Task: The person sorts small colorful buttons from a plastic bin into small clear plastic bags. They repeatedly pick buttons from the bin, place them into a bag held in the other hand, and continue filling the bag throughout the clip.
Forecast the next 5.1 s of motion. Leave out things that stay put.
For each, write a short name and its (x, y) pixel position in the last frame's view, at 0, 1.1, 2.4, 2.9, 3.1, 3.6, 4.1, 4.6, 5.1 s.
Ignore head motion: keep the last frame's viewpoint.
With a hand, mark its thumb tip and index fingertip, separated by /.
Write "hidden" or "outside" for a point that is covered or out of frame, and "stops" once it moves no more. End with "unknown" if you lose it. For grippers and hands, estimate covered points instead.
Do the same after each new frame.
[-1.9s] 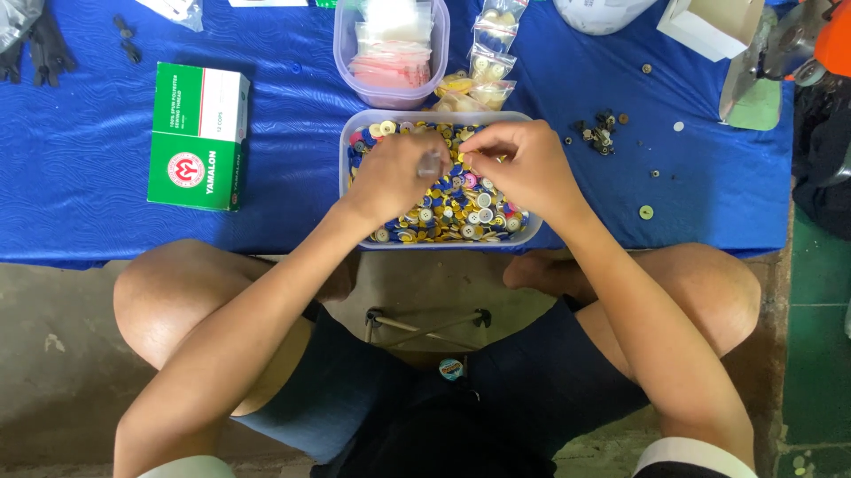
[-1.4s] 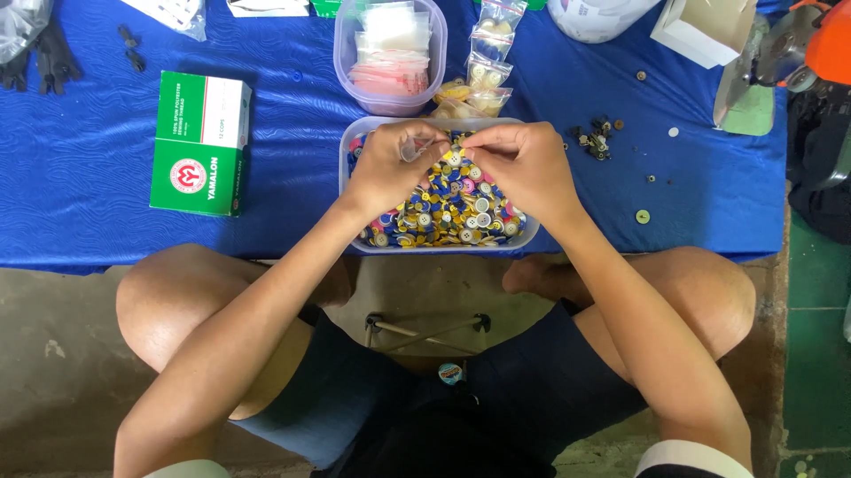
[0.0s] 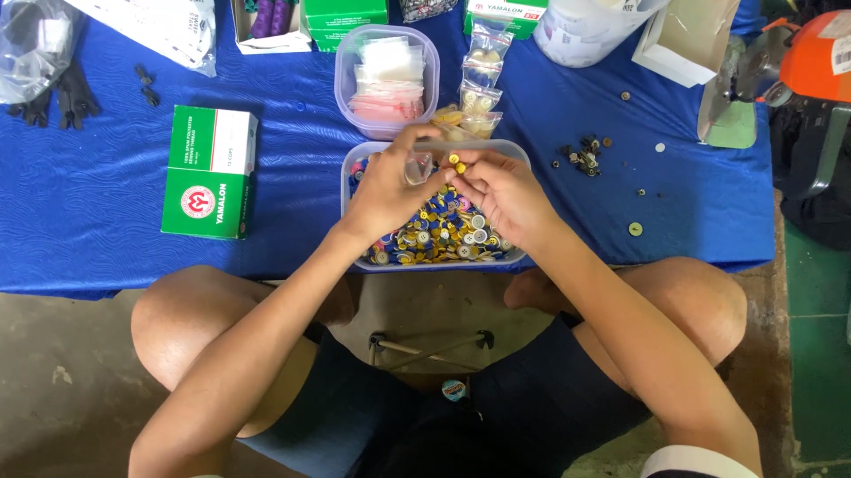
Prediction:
small clear plastic bag: (418, 169) (397, 148) (418, 201) (425, 203) (423, 198) (424, 201) (416, 191) (408, 178) (410, 175)
left hand: (453, 170)/(444, 129) (427, 134)/(432, 133) (414, 212)/(409, 203) (441, 215)/(429, 204) (432, 213)/(422, 202) (423, 206)/(423, 198) (419, 206)/(424, 206) (428, 178)/(435, 171) (432, 181)/(445, 170)
right hand: (463, 169)/(452, 150) (442, 189)/(433, 184) (460, 190)/(455, 186) (466, 195)/(459, 187) (449, 221)/(444, 212) (449, 214)/(447, 213) (455, 203)/(449, 193) (456, 187)/(440, 169) (448, 178)/(442, 166)

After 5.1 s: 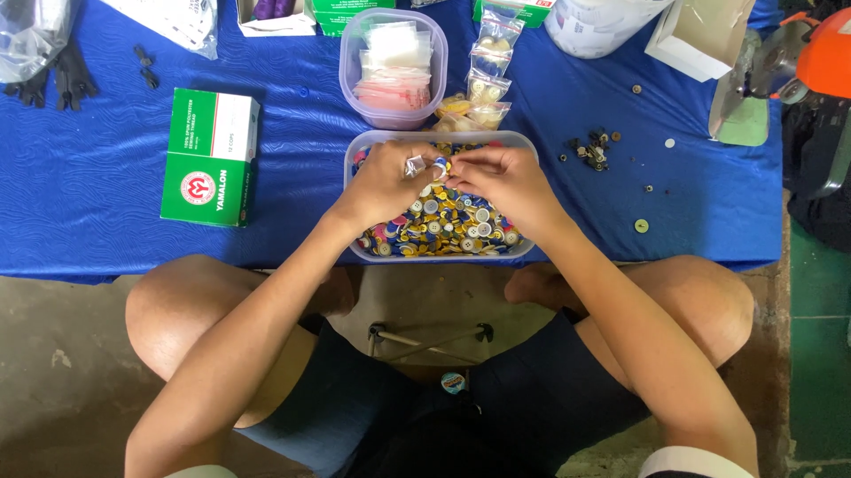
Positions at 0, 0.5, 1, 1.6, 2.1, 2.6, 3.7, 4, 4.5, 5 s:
small clear plastic bag: (415, 166) (415, 166) (430, 176) (438, 180) (425, 171) hidden (409, 154) stops
left hand: (438, 172)/(450, 161) (435, 170)/(441, 154) (450, 183)/(452, 158) (461, 197)/(458, 160) (455, 164)/(462, 169) (444, 195)/(453, 182) (447, 166)/(453, 154) (447, 164)/(449, 153) (447, 166)/(453, 151) (447, 160)/(456, 148)
right hand: (453, 170)/(448, 157) (452, 168)/(453, 150) (455, 166)/(459, 146) (459, 174)/(446, 150) (475, 147)/(462, 141) (466, 192)/(467, 173) (462, 169)/(463, 151) (468, 170)/(464, 137) (477, 163)/(464, 160) (471, 161)/(466, 154)

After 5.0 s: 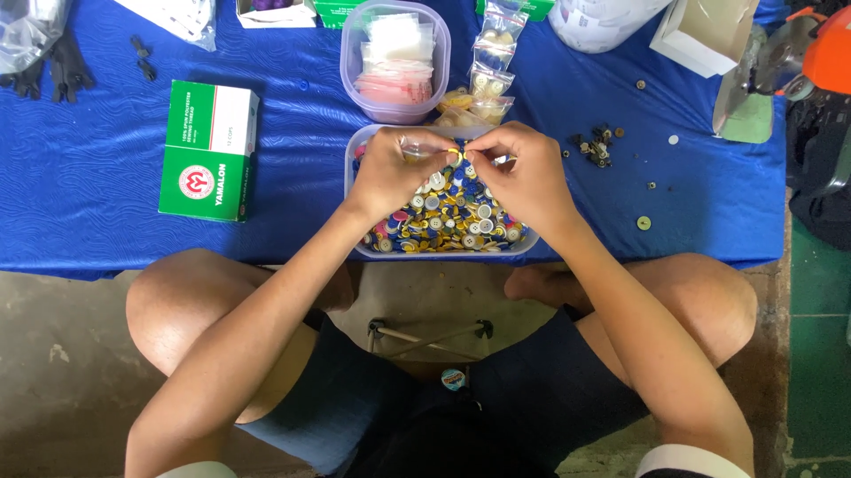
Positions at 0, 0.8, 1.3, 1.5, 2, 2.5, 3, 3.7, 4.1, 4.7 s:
small clear plastic bag: (411, 147) (420, 153) (434, 167) (433, 163) (416, 158) (420, 167) (417, 162) hidden hidden (414, 155)
yellow button: (456, 151) (455, 152) (439, 164) hidden hidden hidden hidden hidden hidden hidden
left hand: (450, 153)/(459, 141) (448, 155)/(462, 141) (461, 167)/(457, 157) (460, 162)/(459, 159) (426, 160)/(416, 161) (424, 171)/(426, 166) (422, 163)/(428, 159) (417, 174)/(415, 165) (426, 177)/(425, 168) (429, 158)/(442, 158)
right hand: (475, 154)/(469, 147) (465, 159)/(459, 148) (450, 160)/(439, 155) (461, 155)/(435, 143) (473, 181)/(473, 168) (476, 161)/(466, 154) (458, 163)/(445, 161) (453, 168)/(450, 167) (453, 167)/(451, 171) (461, 155)/(456, 151)

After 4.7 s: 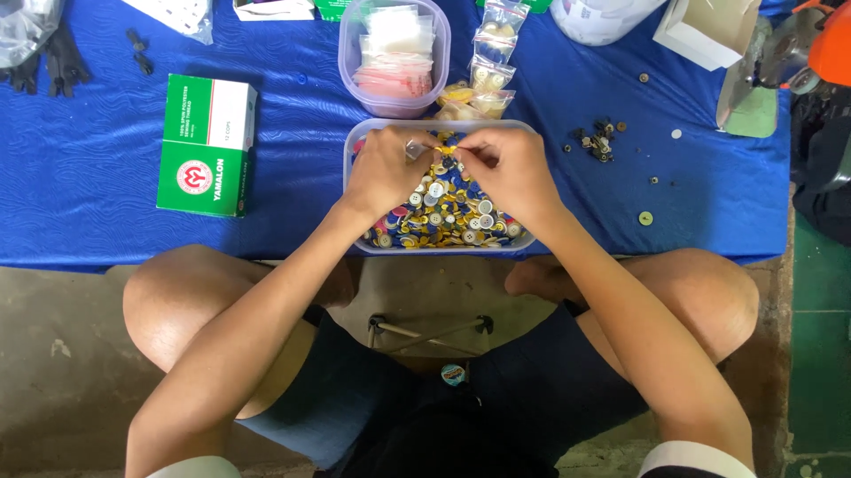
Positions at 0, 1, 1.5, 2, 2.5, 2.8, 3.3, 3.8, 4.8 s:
small clear plastic bag: (414, 150) (414, 146) (410, 142) (419, 152) (434, 163) (440, 170) (432, 139) (403, 121) (423, 177)
left hand: (429, 154)/(442, 154) (440, 153)/(455, 146) (430, 150)/(446, 146) (441, 161)/(455, 152) (461, 166)/(454, 156) (453, 178)/(444, 167) (453, 154)/(450, 125) (421, 131)/(407, 130) (438, 188)/(442, 179)
right hand: (460, 150)/(456, 146) (455, 155)/(453, 149) (446, 158)/(447, 148) (451, 157)/(444, 154) (461, 150)/(454, 153) (456, 162)/(447, 159) (471, 138)/(453, 122) (435, 170)/(442, 161) (463, 191)/(454, 185)

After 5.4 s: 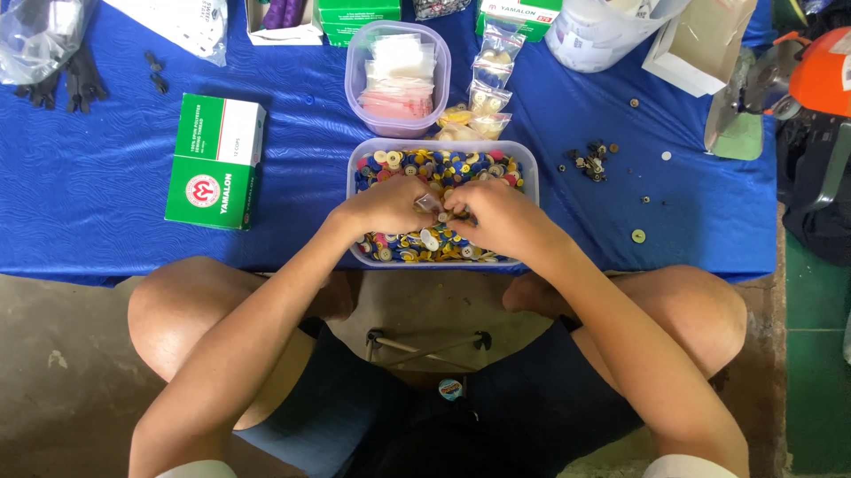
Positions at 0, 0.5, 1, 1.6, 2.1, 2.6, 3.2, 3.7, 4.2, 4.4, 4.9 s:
small clear plastic bag: (427, 203) (426, 198) (426, 202) (423, 198) (424, 191) (429, 194) (418, 173) (418, 166) (410, 159) stops
teal button: hidden hidden hidden hidden hidden (442, 209) (452, 178) (454, 168) hidden hidden hidden
left hand: (444, 219)/(446, 213) (441, 218)/(445, 207) (442, 229)/(446, 208) (435, 211)/(440, 209) (424, 195)/(432, 193) (434, 205)/(432, 197) (437, 177)/(443, 175) (436, 167)/(445, 169) (439, 163)/(446, 157) stops
right hand: (449, 222)/(444, 207) (459, 200)/(451, 198) (458, 240)/(458, 232) (460, 224)/(462, 224) (459, 203)/(457, 210) (449, 210)/(443, 200) (456, 186)/(451, 175) (452, 178)/(450, 170) (451, 162)/(447, 158) (456, 171)/(451, 159) (447, 176)/(449, 161)

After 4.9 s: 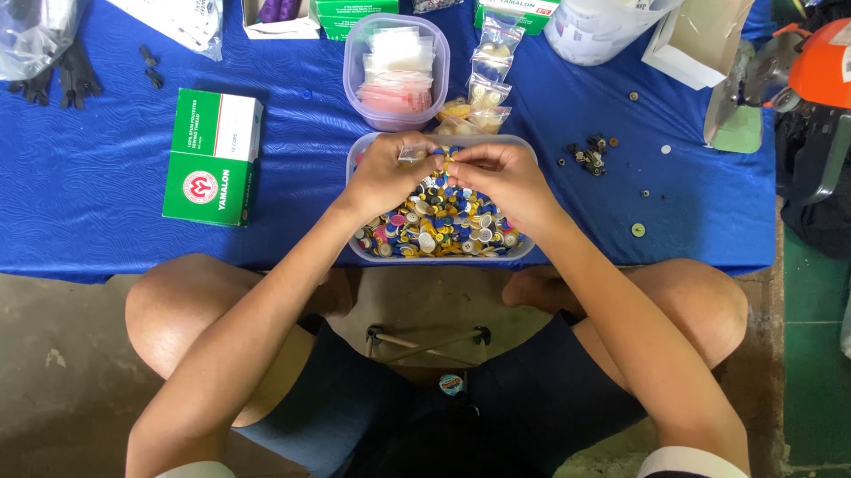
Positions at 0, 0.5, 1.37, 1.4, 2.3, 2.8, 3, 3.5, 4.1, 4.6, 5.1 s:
small clear plastic bag: (411, 153) (407, 150) (414, 159) (416, 160) (429, 177) (424, 184) (424, 201) (429, 209) (410, 159) (405, 155) (403, 151)
left hand: (441, 158)/(444, 151) (441, 149)/(450, 145) (451, 158)/(453, 163) (454, 159)/(455, 164) (462, 180)/(454, 179) (437, 188)/(438, 192) (434, 214)/(426, 208) (435, 234)/(431, 216) (439, 168)/(448, 171) (452, 167)/(455, 161) (449, 162)/(453, 151)
right hand: (447, 171)/(449, 156) (455, 160)/(457, 149) (449, 173)/(447, 166) (449, 172)/(449, 164) (444, 171)/(434, 159) (449, 235)/(444, 225) (446, 238)/(446, 223) (447, 229)/(442, 227) (456, 171)/(452, 162) (459, 160)/(455, 148) (457, 164)/(453, 150)

